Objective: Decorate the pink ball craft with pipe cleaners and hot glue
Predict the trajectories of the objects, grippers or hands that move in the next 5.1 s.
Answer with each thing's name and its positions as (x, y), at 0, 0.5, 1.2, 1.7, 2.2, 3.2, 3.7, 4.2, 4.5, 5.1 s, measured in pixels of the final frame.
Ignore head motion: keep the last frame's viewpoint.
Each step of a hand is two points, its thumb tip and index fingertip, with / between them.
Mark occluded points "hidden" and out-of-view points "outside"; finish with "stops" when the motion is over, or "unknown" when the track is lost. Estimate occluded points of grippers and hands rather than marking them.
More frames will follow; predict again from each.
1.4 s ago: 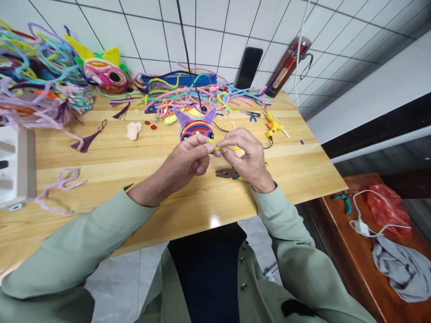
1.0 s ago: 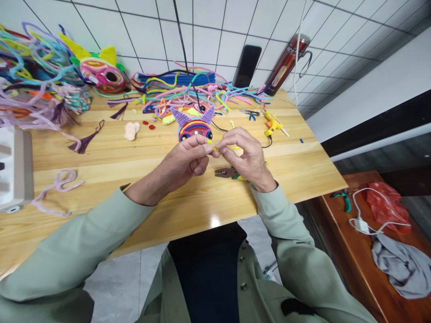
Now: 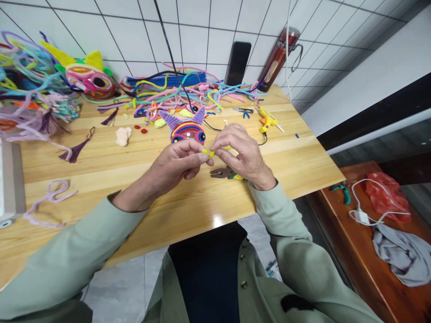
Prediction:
yellow pipe cleaner: (210, 153) (213, 153) (209, 129) (182, 98) (180, 92) (198, 118) (197, 118) (199, 118) (199, 115) (196, 113)
pliers with yellow-green handles: (228, 173) (228, 173) (232, 168) (230, 151) (202, 137) (202, 143) (202, 143) (204, 144) (205, 144) (238, 160)
left hand: (213, 159)/(203, 157) (219, 165)/(209, 162) (210, 155)/(199, 156) (186, 134)/(173, 136) (175, 127)/(175, 131) (192, 136)/(182, 142) (193, 135)/(182, 142) (193, 135)/(182, 142) (194, 138)/(185, 143) (191, 135)/(179, 139)
right hand: (212, 151)/(209, 152) (212, 152)/(207, 141) (238, 177)/(236, 161) (225, 168)/(216, 169) (197, 159)/(204, 161) (200, 161)/(207, 163) (201, 160)/(205, 162) (200, 161)/(202, 159) (201, 160)/(200, 157) (238, 173)/(234, 170)

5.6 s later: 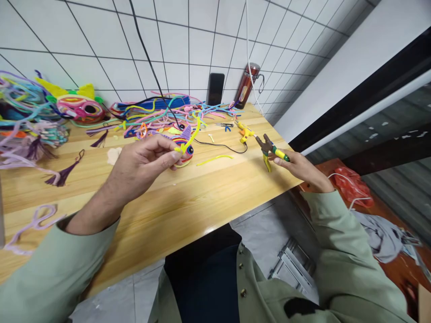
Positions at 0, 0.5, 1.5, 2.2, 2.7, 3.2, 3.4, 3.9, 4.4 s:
yellow pipe cleaner: (191, 139) (197, 141) (197, 156) (203, 166) (191, 159) (198, 168) (200, 172) (197, 170) (190, 175)
pliers with yellow-green handles: (271, 152) (251, 167) (258, 167) (258, 167) (258, 167) (258, 167) (253, 167) (266, 160) (266, 160)
left hand: (186, 152)/(178, 156) (191, 155)/(181, 158) (199, 163)/(193, 164) (206, 173)/(198, 173) (197, 163)/(187, 163) (201, 173)/(194, 173) (202, 177)/(196, 175) (200, 175)/(193, 174) (194, 176)/(188, 182)
right hand: (271, 158)/(267, 155) (251, 173)/(248, 159) (205, 154)/(203, 157) (208, 164)/(209, 167) (214, 168)/(215, 171) (240, 158)/(240, 149) (251, 173)/(249, 162) (228, 172)/(226, 160) (194, 179)/(192, 177)

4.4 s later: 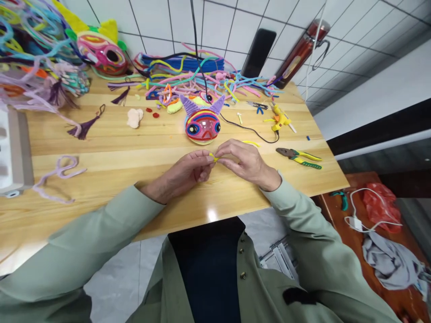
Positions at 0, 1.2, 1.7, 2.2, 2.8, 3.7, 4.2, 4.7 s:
left hand: (221, 159)/(210, 164) (218, 154)/(209, 159) (219, 156)/(208, 161) (221, 153)/(208, 160) (217, 151)/(208, 160) (221, 158)/(207, 166) (219, 160)/(209, 168) (219, 155)/(207, 163)
right hand: (217, 163)/(214, 160) (218, 155)/(219, 152) (214, 158)/(218, 153) (213, 157)/(217, 160) (213, 158)/(218, 160) (213, 159)/(218, 162) (213, 165)/(216, 160) (214, 165)/(220, 161)

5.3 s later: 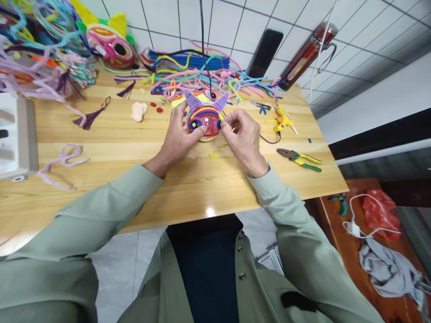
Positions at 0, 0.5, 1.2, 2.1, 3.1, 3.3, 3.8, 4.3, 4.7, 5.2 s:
yellow pipe cleaner: (221, 118) (216, 121) (214, 123) (213, 124) (213, 126) (213, 125) (214, 124) stops
left hand: (206, 130)/(191, 103) (209, 123)/(199, 112) stops
right hand: (218, 120)/(222, 124) (216, 126)/(213, 125) (211, 127)/(211, 125) (209, 127)/(209, 122) (212, 125)/(207, 122) (211, 125)/(207, 120) (212, 125)/(209, 120) (211, 126)/(207, 119) (212, 125)/(211, 124) (211, 126)/(210, 125)

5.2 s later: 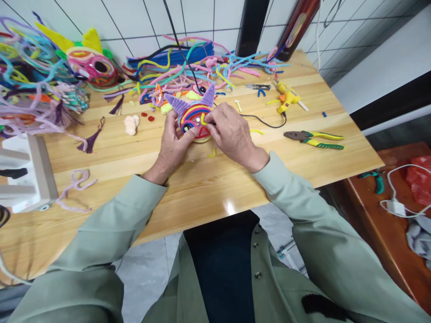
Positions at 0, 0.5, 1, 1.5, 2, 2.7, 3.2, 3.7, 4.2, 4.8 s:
left hand: (199, 131)/(188, 113) (199, 130)/(189, 109) (195, 121)/(185, 111) (196, 124)/(183, 109) (195, 125)/(183, 104) (196, 123)/(184, 109) (198, 123)/(185, 109) (202, 124)/(188, 111) (204, 129)/(190, 109) (201, 129)/(189, 110)
right hand: (203, 124)/(203, 124) (197, 114)/(203, 121) (195, 114)/(197, 120) (203, 127)/(197, 123) (207, 126)/(197, 122) (208, 127)/(199, 120) stops

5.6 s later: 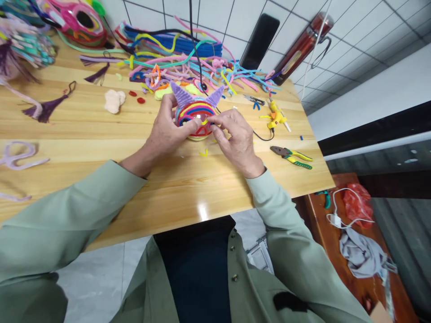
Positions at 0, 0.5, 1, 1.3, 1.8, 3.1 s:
yellow pipe cleaner: (204, 122) (203, 122) (202, 121) (202, 121) (204, 121) (213, 138)
left hand: (200, 124)/(188, 102) (201, 122)/(188, 101) (202, 127)/(188, 101) (202, 127)/(188, 102) (202, 122)/(189, 100) (193, 132)/(181, 118)
right hand: (211, 125)/(203, 121) (209, 127)/(202, 123) (208, 128)/(202, 122) (209, 127)/(202, 122) (214, 122)/(207, 117) (221, 140)/(216, 143)

